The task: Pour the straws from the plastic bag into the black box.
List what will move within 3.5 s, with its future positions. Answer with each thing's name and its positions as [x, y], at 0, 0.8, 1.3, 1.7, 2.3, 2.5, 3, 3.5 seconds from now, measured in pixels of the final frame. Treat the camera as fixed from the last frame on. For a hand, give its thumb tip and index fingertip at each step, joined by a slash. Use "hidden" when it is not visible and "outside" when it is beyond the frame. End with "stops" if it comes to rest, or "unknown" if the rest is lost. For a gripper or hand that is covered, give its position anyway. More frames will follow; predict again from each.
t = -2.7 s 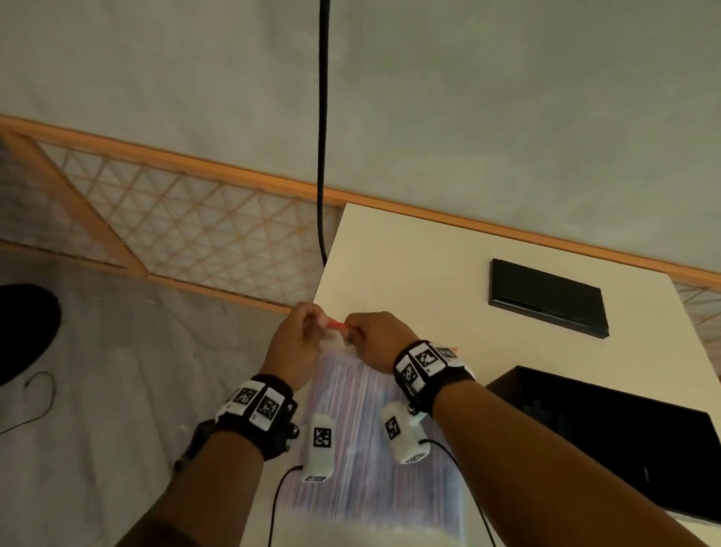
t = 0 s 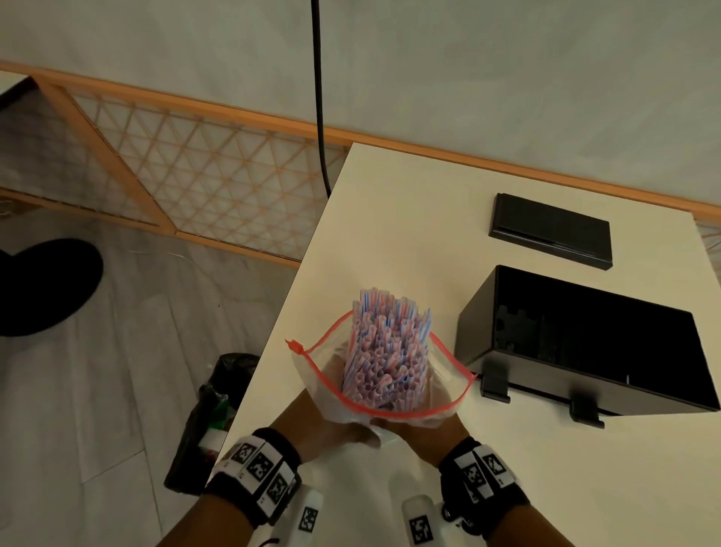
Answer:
clear plastic bag with red zipper: [381, 395] [383, 384] [380, 382] [399, 369] [447, 337] [551, 317] [616, 318] [610, 322]
bundle of pink and blue striped straws: [388, 355] [389, 338] [380, 331] [423, 323] [544, 298] [679, 315] [712, 333] [710, 338]
left hand: [386, 431]/[372, 371] [387, 411]/[377, 363] [346, 386]/[345, 352] unknown
right hand: [367, 417]/[378, 387] [356, 414]/[371, 372] [351, 397]/[369, 365] unknown

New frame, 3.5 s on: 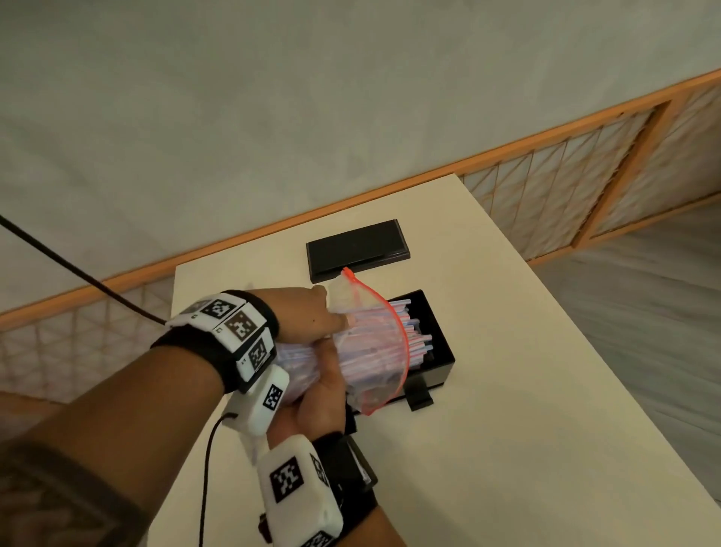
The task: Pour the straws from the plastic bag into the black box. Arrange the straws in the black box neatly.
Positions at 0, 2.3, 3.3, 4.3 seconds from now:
clear plastic bag with red zipper: [338, 352] [118, 434] [214, 465] [214, 465]
bundle of pink and blue striped straws: [351, 353] [304, 382] [293, 381] [321, 363]
left hand: [351, 319]/[322, 316] [100, 343]/[125, 317] [129, 429]/[149, 437] [296, 337]/[284, 332]
right hand: [318, 330]/[294, 324] [54, 445]/[61, 428] [324, 394]/[342, 346] [340, 413]/[327, 329]

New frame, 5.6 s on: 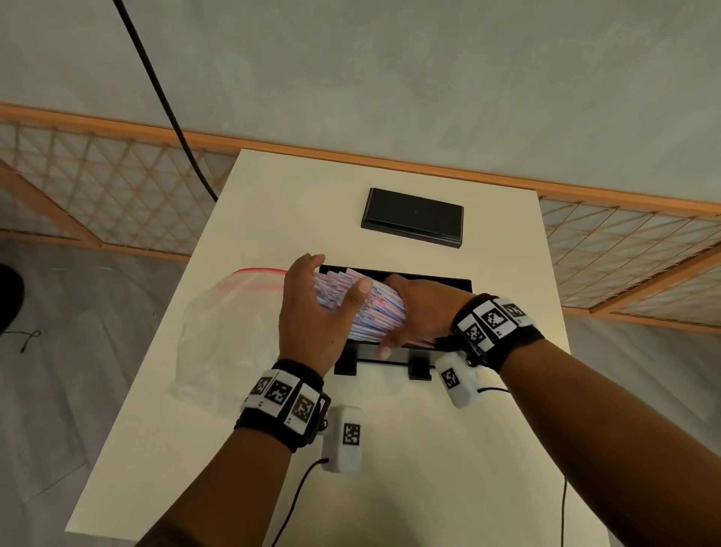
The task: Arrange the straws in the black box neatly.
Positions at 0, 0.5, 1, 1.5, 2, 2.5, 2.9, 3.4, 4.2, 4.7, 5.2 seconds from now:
bundle of pink and blue striped straws: [370, 307] [377, 307] [375, 301] [376, 297] [375, 292] [374, 286] [376, 286] [376, 290] [380, 298] stops
left hand: [364, 279]/[324, 254] [362, 274]/[326, 256] [358, 266]/[343, 257] [351, 263]/[338, 252] [348, 269]/[339, 245] [349, 251]/[344, 245] [344, 254]/[337, 251] [335, 249]/[324, 235] [363, 266]/[335, 243] [341, 265]/[327, 241] [319, 267]/[321, 246]
right hand: [378, 356]/[378, 301] [369, 332]/[370, 305] [367, 337]/[369, 298] [369, 336]/[365, 291] [372, 334]/[362, 280] [359, 317]/[363, 266] [355, 306]/[356, 257] [388, 270]/[392, 243] [372, 341]/[381, 301] [378, 349]/[370, 307] [382, 339]/[368, 297]

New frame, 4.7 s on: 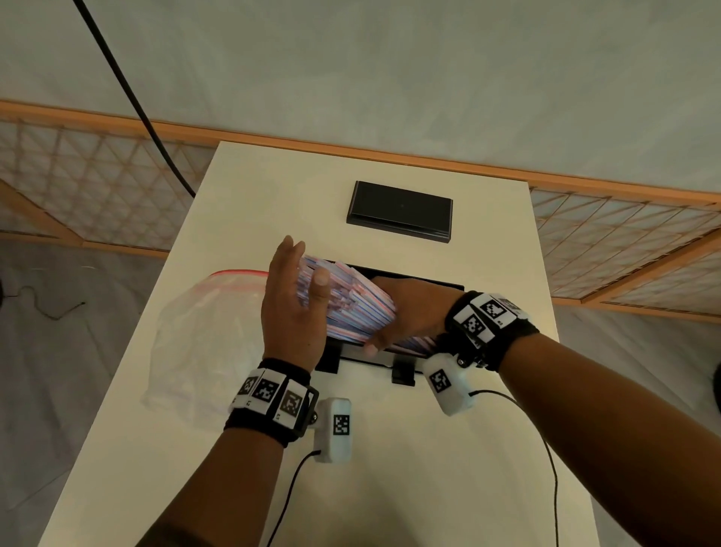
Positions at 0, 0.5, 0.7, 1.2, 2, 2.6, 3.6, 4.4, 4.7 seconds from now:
bundle of pink and blue striped straws: [360, 305] [361, 305] [362, 305] [366, 308] [367, 313] [372, 310] [378, 308] [376, 303] [375, 303]
left hand: [316, 269]/[304, 241] [293, 271]/[299, 246] [300, 273]/[309, 249] [294, 272]/[320, 251] [303, 282]/[321, 259] [303, 273]/[317, 251] [338, 283]/[324, 250] [353, 295]/[323, 256] [346, 287]/[319, 258]
right hand: [360, 354]/[353, 308] [364, 344]/[351, 298] [365, 348]/[349, 301] [370, 347]/[356, 295] [369, 358]/[354, 299] [393, 359]/[404, 306] [367, 371]/[370, 318] [363, 366]/[365, 328] [360, 368]/[362, 327]

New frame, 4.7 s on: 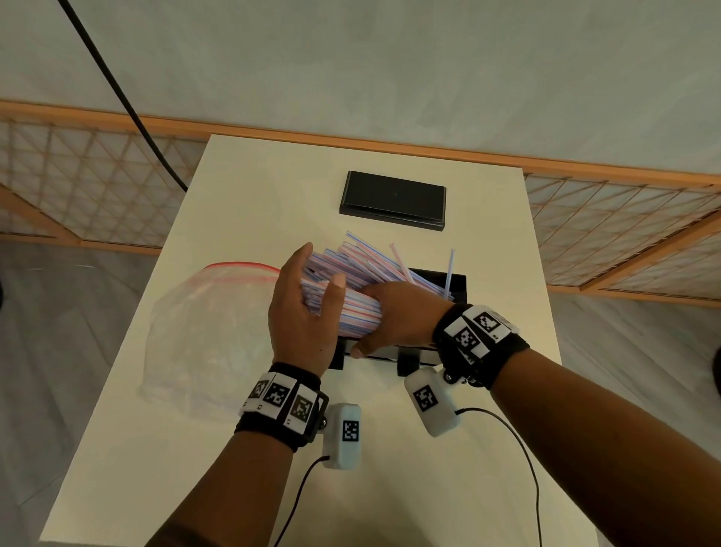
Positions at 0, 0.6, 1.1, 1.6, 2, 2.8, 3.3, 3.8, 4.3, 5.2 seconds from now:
bundle of pink and blue striped straws: [365, 290] [360, 292] [360, 292] [367, 292] [368, 293] [378, 298] [372, 300] [364, 300] [364, 300] [363, 306]
left hand: [335, 273]/[308, 246] [315, 273]/[290, 242] [314, 275]/[303, 249] [313, 278]/[320, 258] [310, 278]/[307, 253] [313, 253]/[293, 238] [315, 253]/[306, 241] [320, 257]/[310, 242] [325, 259]/[314, 247] [311, 265]/[314, 253]
right hand: [352, 354]/[354, 314] [353, 346]/[351, 310] [351, 356]/[349, 305] [347, 352]/[348, 295] [336, 358]/[344, 292] [452, 281]/[493, 255] [370, 277]/[395, 228] [369, 301]/[373, 269] [356, 299]/[376, 290] [349, 334]/[363, 295]

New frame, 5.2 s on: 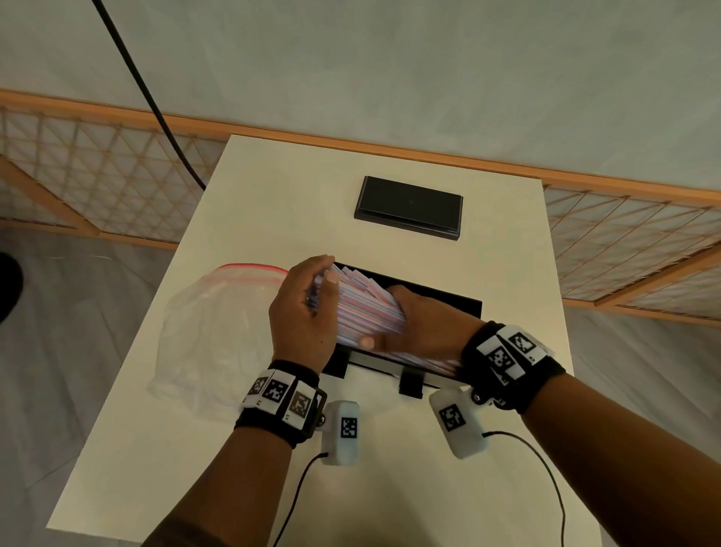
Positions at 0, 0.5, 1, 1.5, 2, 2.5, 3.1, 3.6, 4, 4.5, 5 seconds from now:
bundle of pink and blue striped straws: [375, 315] [374, 315] [374, 314] [377, 311] [380, 315] [383, 322] [384, 325] [387, 323] stops
left hand: [325, 271]/[329, 259] [359, 283]/[327, 252] [345, 284]/[309, 250] [344, 279]/[323, 248] [345, 291]/[329, 256] [347, 296]/[323, 256] [341, 300]/[334, 267] [345, 286]/[338, 266] [374, 285]/[355, 263] [357, 285]/[358, 276] [348, 281]/[352, 274]
right hand: [360, 343]/[376, 303] [363, 349]/[354, 315] [361, 344]/[349, 304] [358, 342]/[355, 295] [362, 347]/[347, 301] [354, 353]/[344, 319] [358, 350]/[365, 308] [380, 331]/[389, 286] [380, 343]/[393, 311] [369, 351]/[387, 312] [389, 371]/[379, 323]

